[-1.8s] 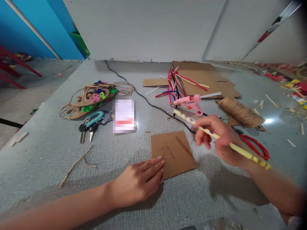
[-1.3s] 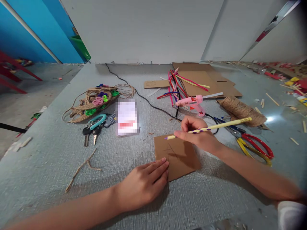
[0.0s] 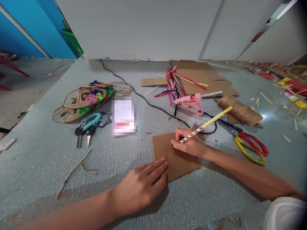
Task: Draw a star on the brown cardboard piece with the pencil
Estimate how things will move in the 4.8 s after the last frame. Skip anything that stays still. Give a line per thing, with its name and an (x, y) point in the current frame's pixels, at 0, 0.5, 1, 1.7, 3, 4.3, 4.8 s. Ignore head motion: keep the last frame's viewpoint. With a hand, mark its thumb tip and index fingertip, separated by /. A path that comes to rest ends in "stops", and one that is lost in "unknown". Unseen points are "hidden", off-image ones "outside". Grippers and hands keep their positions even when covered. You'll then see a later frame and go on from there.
right hand: (173, 142)/(180, 143) (174, 142)/(181, 143) (176, 142)/(182, 143) (176, 141)/(182, 141) (170, 134)/(177, 137) (178, 140)/(185, 142) (178, 138)/(186, 139)

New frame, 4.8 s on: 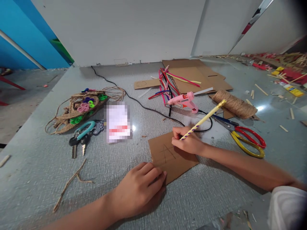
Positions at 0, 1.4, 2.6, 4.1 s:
yellow pencil with purple dots: (200, 123) (178, 122) (181, 125) (179, 125)
right hand: (173, 139)/(181, 140) (156, 147)/(164, 145) stops

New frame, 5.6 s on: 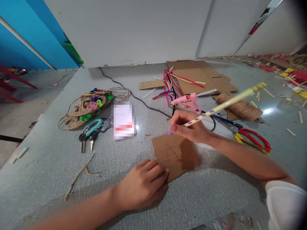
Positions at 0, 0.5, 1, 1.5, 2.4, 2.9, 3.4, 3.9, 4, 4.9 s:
yellow pencil with purple dots: (216, 109) (192, 125) (189, 125) (190, 126) (191, 127) (197, 121) (191, 150) (196, 141) (210, 137) (191, 135)
square brown cardboard piece: (175, 157) (175, 157) (175, 157) (175, 157) (175, 157) (175, 157) (173, 152) (171, 152) (171, 151) (163, 160)
left hand: (166, 183)/(170, 175) (166, 183)/(170, 175) (166, 181)/(170, 174) (166, 181)/(170, 174) (166, 181)/(171, 175) (167, 182)/(172, 174) (166, 179)/(169, 170) (174, 222)/(182, 195) (173, 201)/(176, 182) outside/(182, 217)
right hand: (166, 130)/(173, 132) (163, 147)/(176, 147) (165, 148)/(176, 148) (167, 149)/(176, 148) (170, 151)/(179, 149) (167, 142)/(180, 143) (167, 138)/(163, 134) (171, 132)/(160, 129) (173, 127)/(168, 128) (156, 139)/(158, 140)

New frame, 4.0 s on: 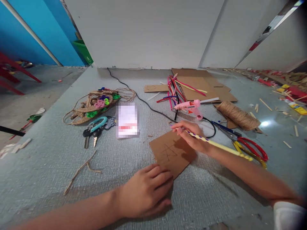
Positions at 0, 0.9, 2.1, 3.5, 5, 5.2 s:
yellow pencil with purple dots: (211, 142) (193, 140) (204, 152) (202, 147) (206, 150) (204, 147)
square brown cardboard piece: (173, 154) (164, 162) stops
left hand: (173, 203)/(176, 184) outside/(180, 220) (170, 217)/(175, 203) (172, 212)/(175, 204) stops
right hand: (177, 130)/(171, 130) (159, 140)/(160, 142) (165, 150)/(173, 154) (166, 148)/(175, 151) (169, 154)/(178, 157) (170, 158)/(180, 159)

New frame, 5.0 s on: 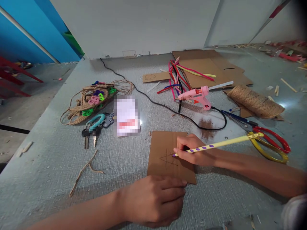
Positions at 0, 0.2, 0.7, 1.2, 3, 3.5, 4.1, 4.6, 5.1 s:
yellow pencil with purple dots: (217, 145) (215, 141) (218, 146) (217, 143) hidden (207, 143) (200, 151) (228, 160) (237, 201)
square brown cardboard piece: (172, 159) (172, 159) (172, 159) (172, 159) (170, 121) (168, 123) (165, 121) (175, 149) (174, 152)
left hand: (179, 212)/(182, 202) (179, 214)/(182, 202) (178, 214)/(182, 202) (179, 214)/(182, 203) (145, 122)/(148, 111) (152, 124)/(152, 116) (151, 125)/(148, 117) (161, 142)/(166, 140) (175, 151)/(163, 144)

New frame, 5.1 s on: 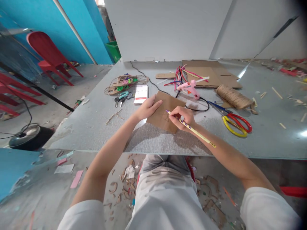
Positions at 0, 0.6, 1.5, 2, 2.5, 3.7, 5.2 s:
yellow pencil with purple dots: (190, 128) (192, 130) (193, 127) (192, 128) (192, 127) (197, 123) (199, 122)
right hand: (171, 116)/(172, 116) (169, 121)/(172, 122) (170, 118)/(173, 119) (170, 118)/(173, 119) (170, 116)/(174, 118) (173, 115)/(177, 117) (174, 119)/(178, 120)

